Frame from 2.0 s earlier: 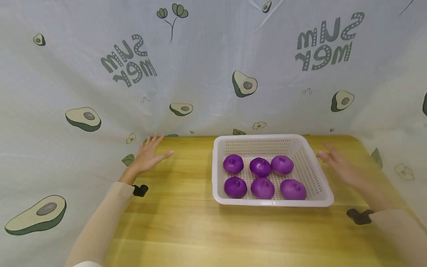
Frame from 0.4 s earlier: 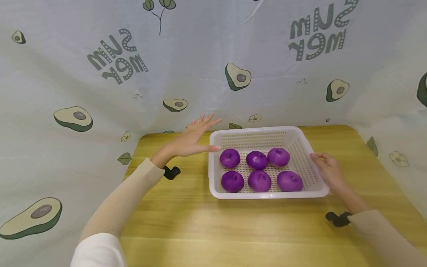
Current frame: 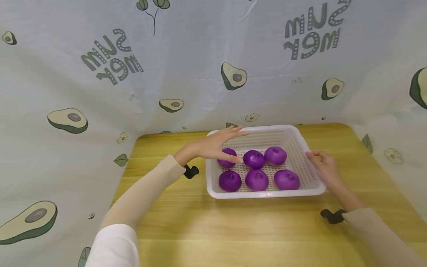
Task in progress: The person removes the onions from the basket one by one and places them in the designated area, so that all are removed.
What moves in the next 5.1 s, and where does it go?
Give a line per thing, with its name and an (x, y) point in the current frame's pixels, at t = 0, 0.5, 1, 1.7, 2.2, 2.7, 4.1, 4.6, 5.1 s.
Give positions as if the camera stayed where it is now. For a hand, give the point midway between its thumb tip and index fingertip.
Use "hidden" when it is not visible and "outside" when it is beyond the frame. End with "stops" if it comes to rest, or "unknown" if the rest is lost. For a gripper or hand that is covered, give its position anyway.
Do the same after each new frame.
purple onion: (257, 180) (257, 180) (257, 180) (257, 180) (259, 181) (261, 179) (235, 151) (212, 150) (185, 146)
left hand: (253, 146) (275, 168) (276, 177) (272, 186) (271, 187) (275, 185) (250, 150) (225, 149) (197, 143)

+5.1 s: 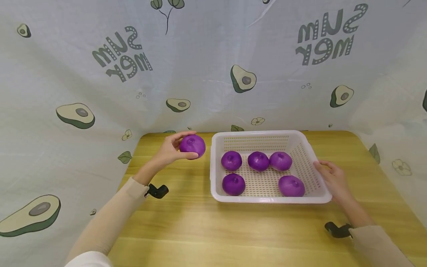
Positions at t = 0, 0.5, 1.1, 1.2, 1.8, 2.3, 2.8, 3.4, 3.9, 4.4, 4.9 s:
purple onion: (192, 147) (174, 145) (166, 149) (165, 150) (163, 155) stops
left hand: (204, 144) (185, 142) (175, 145) (175, 146) (171, 151) (172, 152) (167, 149) (178, 134) (210, 131) (262, 148) (289, 155)

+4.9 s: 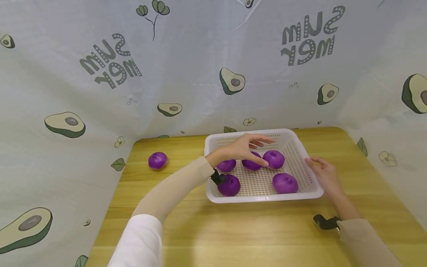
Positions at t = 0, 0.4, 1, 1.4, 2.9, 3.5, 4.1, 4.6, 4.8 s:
light purple onion: (285, 183) (285, 183) (285, 183) (285, 183) (286, 175) (275, 157) (259, 149) (241, 136) (230, 132)
left hand: (279, 153) (289, 162) (299, 179) (300, 185) (300, 179) (288, 160) (272, 150) (251, 136) (240, 132)

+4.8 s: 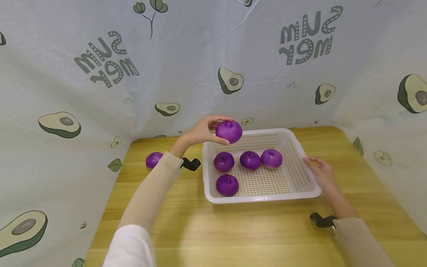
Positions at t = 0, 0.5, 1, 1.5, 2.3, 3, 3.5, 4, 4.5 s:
light purple onion: (229, 132) (200, 130) (185, 134) (184, 142) (187, 147) stops
left hand: (239, 131) (210, 129) (195, 133) (193, 140) (196, 146) (194, 144) (198, 135) (219, 152) (234, 171)

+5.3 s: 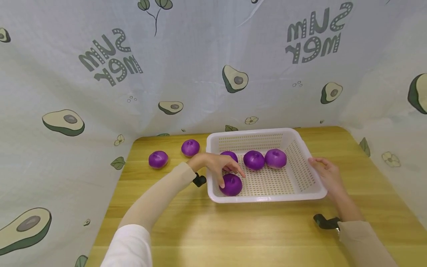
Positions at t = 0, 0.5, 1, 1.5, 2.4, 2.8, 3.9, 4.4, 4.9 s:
dark purple onion: (231, 185) (231, 184) (231, 185) (232, 185) (236, 178) (235, 177) (193, 169) (167, 174) (149, 181)
left hand: (242, 183) (242, 187) (241, 188) (243, 190) (248, 182) (246, 180) (203, 169) (177, 174) (159, 181)

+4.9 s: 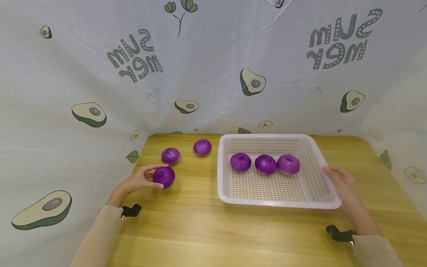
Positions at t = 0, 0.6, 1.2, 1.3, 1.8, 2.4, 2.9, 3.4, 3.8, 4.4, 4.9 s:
dark purple onion: (163, 177) (152, 179) stops
left hand: (172, 177) (161, 179) (160, 179) (159, 179) (159, 168) (172, 145) (205, 138) (237, 138) (251, 142) (254, 147) (254, 151)

